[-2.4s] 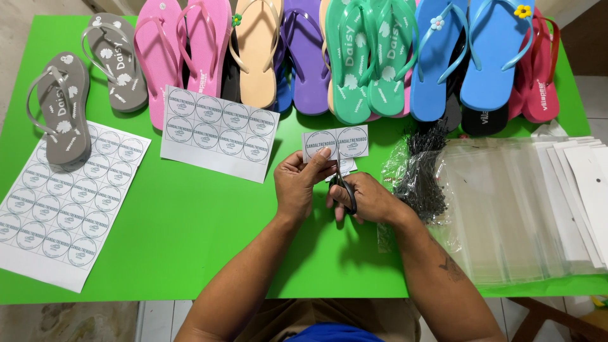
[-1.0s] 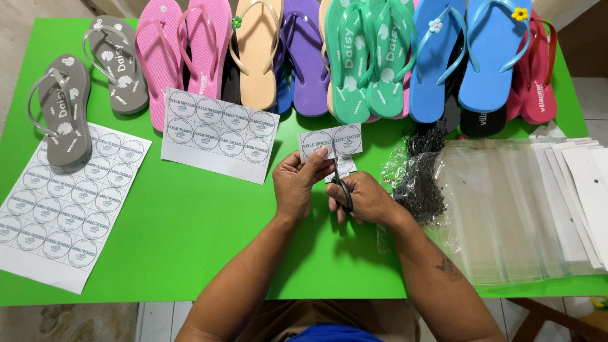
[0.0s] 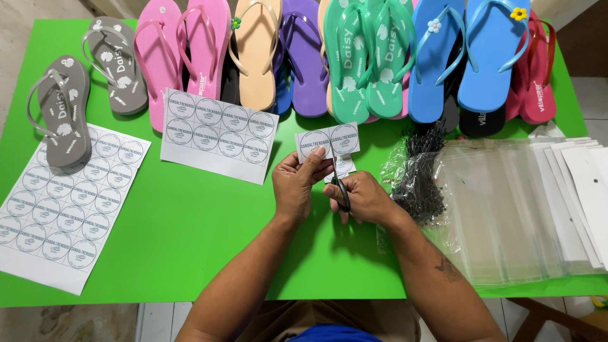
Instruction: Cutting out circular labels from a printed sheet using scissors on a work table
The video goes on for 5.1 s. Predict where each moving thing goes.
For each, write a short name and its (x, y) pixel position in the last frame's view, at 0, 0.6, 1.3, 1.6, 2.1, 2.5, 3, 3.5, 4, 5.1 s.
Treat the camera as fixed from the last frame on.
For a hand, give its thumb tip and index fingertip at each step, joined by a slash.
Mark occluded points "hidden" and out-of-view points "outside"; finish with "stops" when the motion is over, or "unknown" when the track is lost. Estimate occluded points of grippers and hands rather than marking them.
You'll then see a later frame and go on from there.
paper label with round logo: (313, 144) (309, 146) (307, 150) (310, 152) stops

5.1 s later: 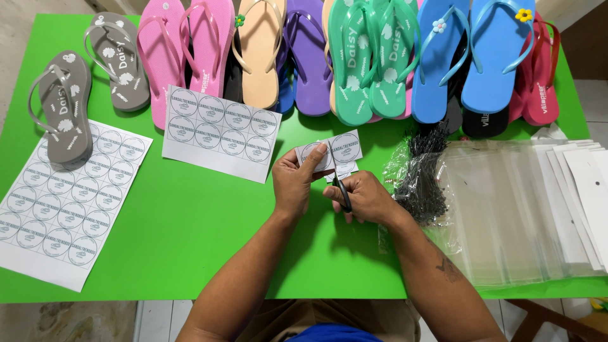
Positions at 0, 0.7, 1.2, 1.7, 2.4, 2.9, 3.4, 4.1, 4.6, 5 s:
black-handled scissors: (340, 185) (341, 184) (341, 184) (340, 182) (342, 178) (376, 154) (380, 158) (355, 164) (339, 182) (342, 182)
paper label with round logo: (313, 156) (317, 158) (316, 159) (315, 158) (310, 159) (314, 159) (339, 149) (321, 135) (322, 137) (325, 140)
left hand: (326, 145)/(323, 149) (330, 148)/(325, 151) (329, 148)/(324, 151) (328, 148)/(324, 151) (322, 148)/(319, 150) (330, 156)/(320, 152) (337, 161)/(319, 135) (321, 143)/(317, 148) (320, 145)/(317, 154) (323, 147)/(318, 156)
right hand: (321, 190)/(337, 211) (324, 188)/(338, 209) (324, 188)/(338, 211) (323, 188)/(338, 210) (327, 176)/(340, 210) (349, 155)/(348, 157) (347, 158)/(365, 144) (350, 165)/(332, 178) (328, 182)/(329, 204) (328, 180)/(331, 205)

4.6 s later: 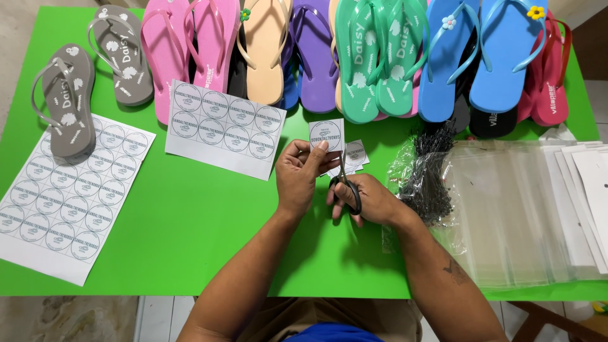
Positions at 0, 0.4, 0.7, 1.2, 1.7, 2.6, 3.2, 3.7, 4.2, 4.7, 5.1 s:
paper label with round logo: (327, 135) (330, 138) (331, 138) (330, 138) (328, 137) (326, 137) (325, 137) (319, 143) stops
right hand: (332, 181)/(333, 202) (332, 178)/(335, 204) (332, 178)/(335, 204) (332, 175)/(335, 205) (331, 176)/(335, 205) (328, 178)/(338, 205) (327, 179)/(338, 206) (322, 187)/(336, 209) stops

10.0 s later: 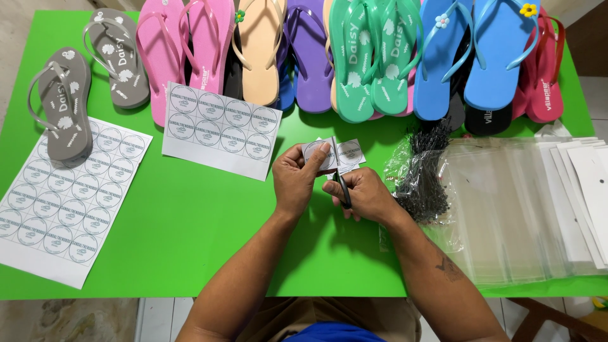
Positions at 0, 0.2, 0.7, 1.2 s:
black-handled scissors: (341, 179) (341, 179) (340, 178) (372, 162)
right hand: (321, 183)/(335, 205) (321, 184)/(335, 205) (320, 182)/(336, 206) (338, 163)/(350, 150)

